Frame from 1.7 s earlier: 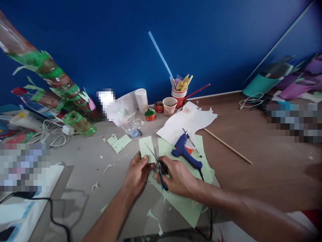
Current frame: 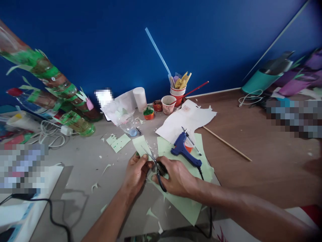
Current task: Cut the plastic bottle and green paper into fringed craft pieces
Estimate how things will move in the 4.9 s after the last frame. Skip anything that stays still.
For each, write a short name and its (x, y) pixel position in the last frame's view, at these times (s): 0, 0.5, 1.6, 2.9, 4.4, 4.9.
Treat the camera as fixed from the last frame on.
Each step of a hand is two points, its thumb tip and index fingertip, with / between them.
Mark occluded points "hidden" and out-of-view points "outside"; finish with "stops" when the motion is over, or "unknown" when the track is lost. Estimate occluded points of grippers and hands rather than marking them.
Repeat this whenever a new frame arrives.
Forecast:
small light green paper piece: (142, 147) (142, 147) (145, 149) (144, 151) (138, 148) (133, 147)
left hand: (148, 155)/(149, 155) (149, 155)/(149, 155) (151, 157)/(151, 157) (149, 155)/(148, 156) (138, 151)/(134, 147) (133, 150)/(130, 147)
right hand: (155, 176)/(156, 163) (157, 175)/(157, 163) (158, 171)/(157, 162) (157, 172)/(158, 163) (154, 174)/(158, 168) (154, 178)/(156, 172)

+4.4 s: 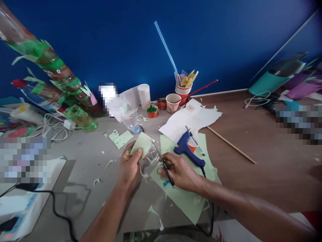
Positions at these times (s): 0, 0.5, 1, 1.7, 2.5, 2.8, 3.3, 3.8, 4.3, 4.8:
left hand: (142, 148)/(137, 143) (137, 146)/(133, 143) (138, 146)/(134, 144) (139, 147)/(135, 144) (145, 150)/(142, 146) (144, 149)/(141, 144) (138, 146)/(131, 139) (135, 145)/(131, 141) stops
right hand: (158, 171)/(161, 166) (159, 176)/(159, 169) (161, 175)/(160, 170) (165, 170)/(161, 169) (163, 166)/(162, 164) (163, 168)/(163, 164) (160, 172)/(161, 168) (157, 179)/(159, 172) (157, 177)/(159, 170) (156, 179)/(158, 172)

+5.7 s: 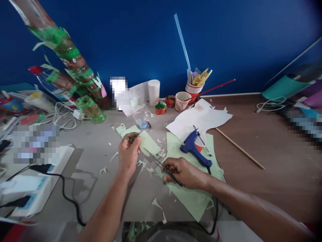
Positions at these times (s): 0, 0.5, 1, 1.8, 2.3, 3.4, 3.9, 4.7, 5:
black-handled scissors: (166, 169) (165, 169) (165, 167) (166, 165) (167, 163) (168, 158) stops
small light green paper piece: (149, 143) (150, 144) (148, 143) (151, 140) (155, 141) (158, 142) stops
left hand: (141, 137)/(137, 136) (142, 137)/(139, 136) (141, 137)/(138, 136) (145, 139)/(141, 135) (149, 141)/(146, 135) (166, 153)/(166, 149) (159, 146)/(160, 147) (159, 148)/(159, 148) (158, 147)/(158, 150)
right hand: (162, 179)/(164, 174) (162, 178)/(164, 173) (162, 177)/(164, 173) (163, 176)/(164, 170) (164, 171)/(165, 166) (163, 171)/(166, 162) stops

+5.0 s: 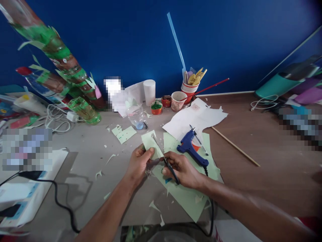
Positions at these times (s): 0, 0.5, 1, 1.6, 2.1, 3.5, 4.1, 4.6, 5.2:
black-handled scissors: (165, 160) (169, 162) (169, 162) (167, 158) (165, 159) (161, 169) stops
small light green paper piece: (152, 145) (157, 149) (157, 149) (152, 143) (146, 141) (143, 145) stops
left hand: (154, 148)/(154, 151) (160, 153)/(161, 153) (160, 153)/(160, 153) (150, 146)/(148, 148) (143, 141)/(143, 139) (137, 139)/(132, 137) stops
right hand: (161, 172)/(162, 163) (163, 169)/(162, 162) (162, 170)/(161, 162) (162, 167)/(164, 160) (160, 170)/(162, 163) (159, 179)/(160, 172) stops

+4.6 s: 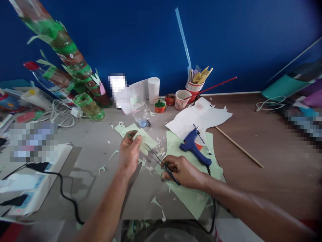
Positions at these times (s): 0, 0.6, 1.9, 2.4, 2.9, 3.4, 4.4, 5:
black-handled scissors: (165, 166) (165, 166) (165, 166) (166, 164) (168, 159) stops
small light green paper piece: (146, 141) (147, 142) (147, 142) (151, 142) (160, 141) stops
left hand: (141, 136)/(136, 133) (143, 136)/(138, 133) (142, 136)/(138, 134) (145, 137)/(142, 136) (156, 144)/(153, 146) (165, 151)/(164, 151) (161, 148)/(161, 157) (161, 147)/(160, 156)
right hand: (162, 176)/(163, 169) (161, 175)/(163, 169) (161, 175)/(163, 170) (163, 172)/(163, 165) (163, 167)/(165, 161) (165, 169)/(169, 163) (166, 168)/(171, 162) (164, 166)/(172, 162)

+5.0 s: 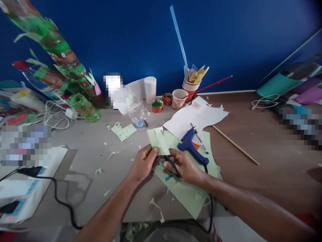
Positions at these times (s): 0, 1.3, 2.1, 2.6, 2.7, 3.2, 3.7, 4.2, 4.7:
small light green paper piece: (158, 141) (152, 139) (147, 140) (144, 142) (143, 142) (140, 144) (139, 145) (141, 146) (142, 147)
left hand: (158, 148)/(157, 157) (144, 140)/(142, 143) (138, 137)/(137, 141) (136, 136)/(135, 138) (136, 136)/(135, 138) (133, 135)/(134, 135) (134, 135)/(136, 132) (136, 137)/(138, 132) (139, 138)/(141, 133)
right hand: (162, 167)/(170, 163) (161, 165)/(163, 159) (160, 168)/(161, 162) (159, 171)/(160, 164) (159, 171)/(160, 165) (160, 173)/(161, 168) stops

